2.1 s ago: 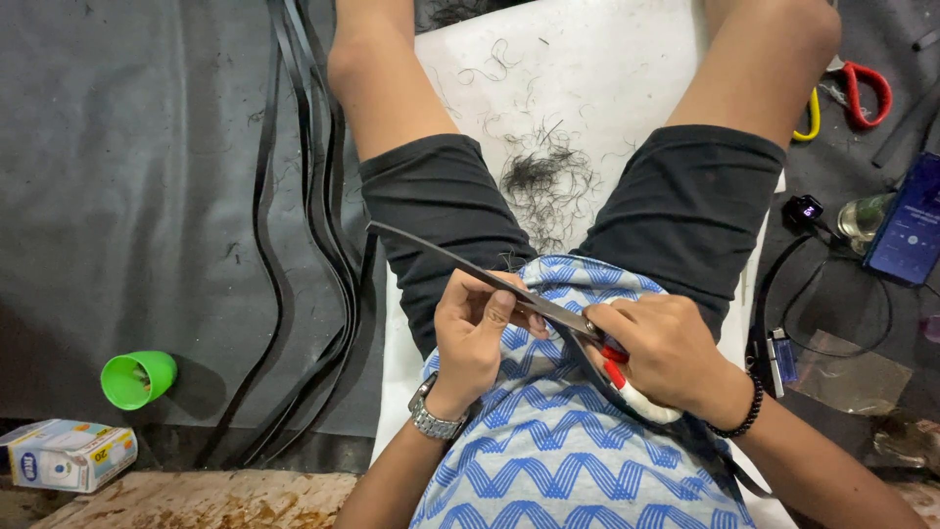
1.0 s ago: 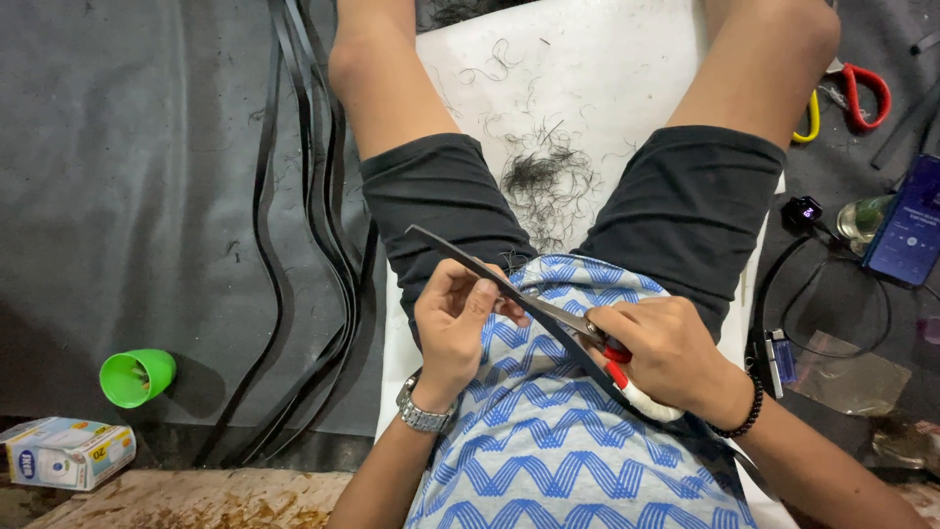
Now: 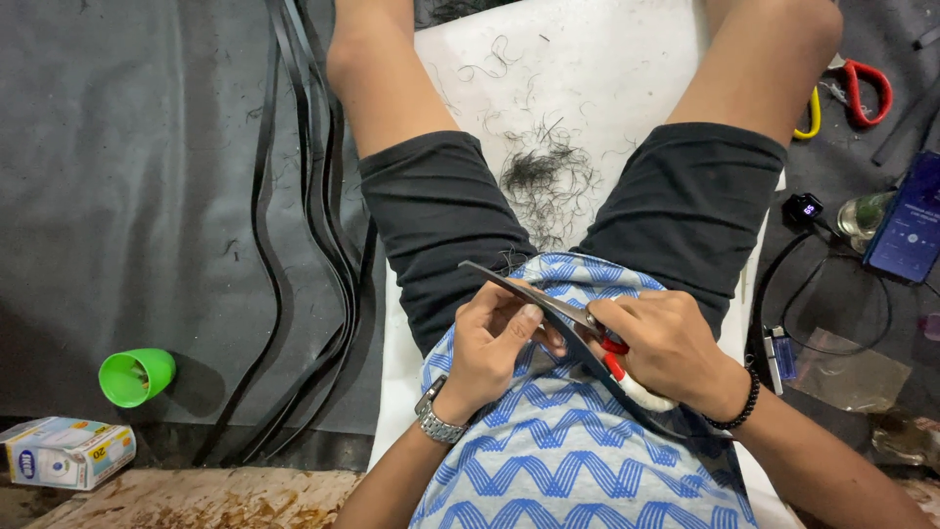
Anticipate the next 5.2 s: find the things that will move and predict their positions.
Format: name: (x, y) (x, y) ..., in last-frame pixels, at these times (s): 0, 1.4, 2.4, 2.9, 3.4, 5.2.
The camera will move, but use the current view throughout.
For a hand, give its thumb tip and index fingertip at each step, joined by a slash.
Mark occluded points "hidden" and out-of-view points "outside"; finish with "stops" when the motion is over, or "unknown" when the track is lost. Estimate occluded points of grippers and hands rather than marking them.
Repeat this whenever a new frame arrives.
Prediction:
scissors with red handles wrapped in white: (601, 334) (600, 330) (667, 241) (677, 245) stops
long black strip: (570, 338) (592, 359) (612, 344) (563, 303) (565, 297) hidden
left hand: (536, 307)/(542, 305) (526, 295)/(535, 290) (510, 270)/(506, 284) (529, 282)/(535, 257) (574, 308)/(562, 267) (383, 115)/(364, 68)
right hand: (589, 336)/(589, 319) (590, 334)/(589, 313) (663, 256)/(675, 227) (593, 307)/(576, 333) (596, 305)/(572, 328) (865, 79)/(877, 69)

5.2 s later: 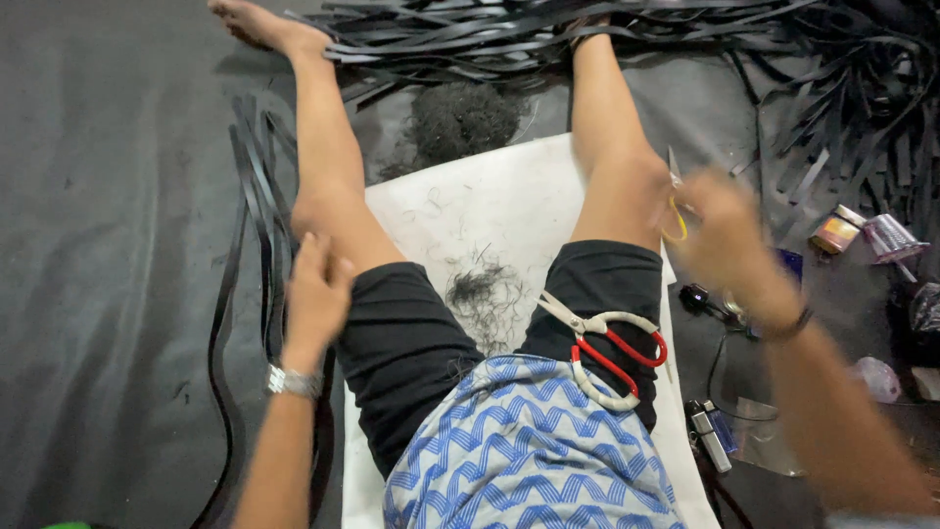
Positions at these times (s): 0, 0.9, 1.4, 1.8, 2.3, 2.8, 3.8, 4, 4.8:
left hand: (340, 260)/(323, 227) (375, 303)/(344, 271) (449, 368)/(449, 344) (468, 369)/(461, 376) (466, 336)/(472, 310) (412, 329)/(420, 323) (260, 382)/(256, 370) (271, 405)/(261, 424) (244, 422)/(248, 419)
right hand: (666, 210)/(671, 204) (620, 191)/(631, 191) (601, 221)/(615, 227) (609, 223)/(625, 231) (614, 224)/(624, 234) (608, 231)/(624, 241) (612, 263)/(624, 272) (591, 360)/(600, 348) (578, 368)/(596, 356)

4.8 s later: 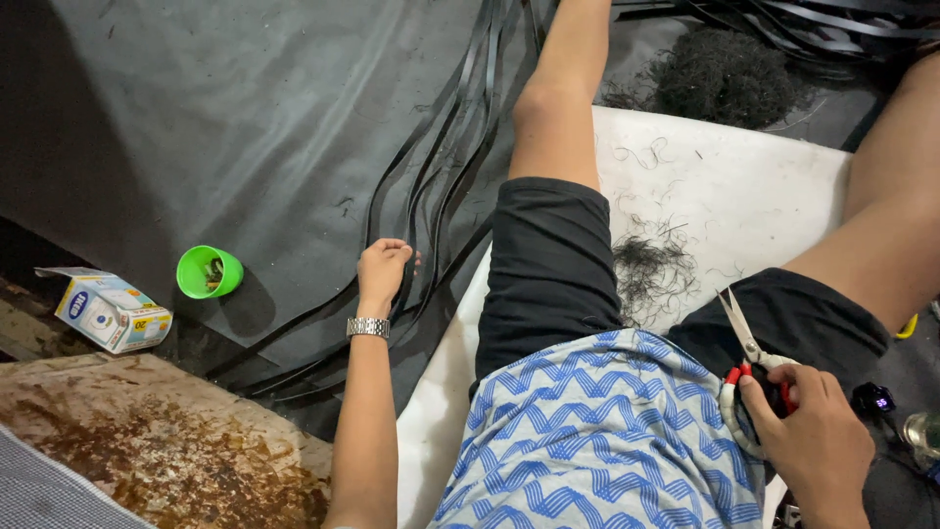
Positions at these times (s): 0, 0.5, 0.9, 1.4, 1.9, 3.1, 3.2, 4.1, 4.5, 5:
long black strip: (411, 213) (414, 201) (417, 194) (469, 177) (609, 123) (679, 155) (714, 169) (687, 179) (686, 178) (678, 177)
left hand: (407, 249)/(410, 248) (405, 243)/(406, 238) (415, 244)/(406, 230) (464, 193)/(474, 180) (596, 101)/(620, 80) (677, 25)/(674, 6) unknown
right hand: (749, 382)/(773, 382) (750, 380)/(775, 383) (749, 380)/(774, 383) (720, 357)/(717, 348) (613, 331)/(577, 330) (668, 385)/(656, 372) (674, 377)/(661, 362) (663, 377)/(653, 354) (665, 379)/(655, 357) (676, 370)/(661, 347)

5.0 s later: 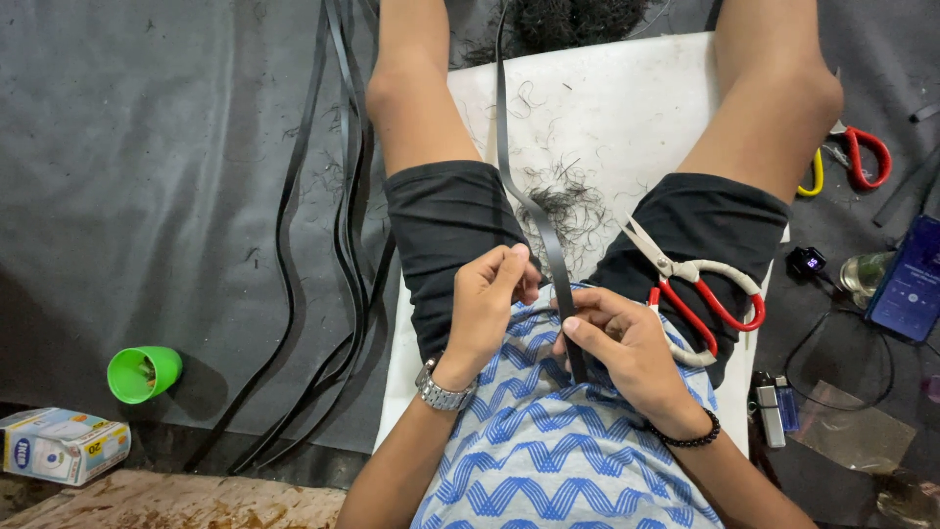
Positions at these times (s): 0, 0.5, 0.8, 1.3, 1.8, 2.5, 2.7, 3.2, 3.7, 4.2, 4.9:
scissors with red handles wrapped in white: (683, 282) (683, 282) (683, 282) (683, 282) (680, 286) (608, 361) (609, 362) (611, 365) (616, 370) stops
long black strip: (502, 132) (503, 134) (500, 137) (497, 139) (485, 144) (498, 152) (497, 155) (495, 159) (498, 160) (503, 164) (501, 167)
left hand: (527, 253)/(542, 277) (491, 240)/(489, 214) (554, 290)/(552, 296) (533, 294)/(526, 269) (510, 294)/(503, 267) (543, 318)/(529, 285) (543, 321)/(526, 288) (543, 320)/(525, 290) (547, 322)/(529, 286) (542, 322)/(536, 310) (539, 323)/(534, 307)
right hand: (565, 324)/(550, 305) (565, 332)/(549, 312) (561, 328)/(549, 312) (560, 332)/(560, 326) (677, 324)/(702, 267) (580, 393)/(597, 339) (578, 394)/(597, 341) (584, 393)/(603, 350) (589, 396)/(621, 365) (588, 398)/(603, 353) (590, 400)/(616, 367)

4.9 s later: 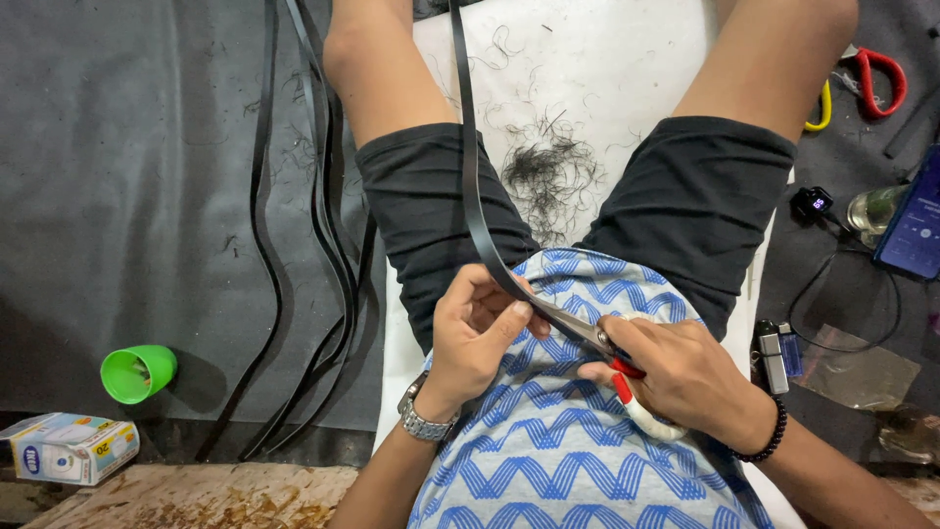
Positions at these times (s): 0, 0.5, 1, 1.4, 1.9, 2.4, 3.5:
long black strip: (468, 132) (466, 136) (467, 140) (454, 144) (451, 147) (449, 154) (454, 167)
left hand: (524, 304)/(519, 287) (534, 309)/(526, 301) (521, 303)/(515, 288) (517, 305)/(507, 297) (513, 299)/(507, 290) (521, 311)/(506, 304) (525, 311)/(517, 304)
right hand: (585, 376)/(611, 340) (579, 380)/(599, 331) (582, 380)/(608, 337) (582, 390)/(593, 331) stops

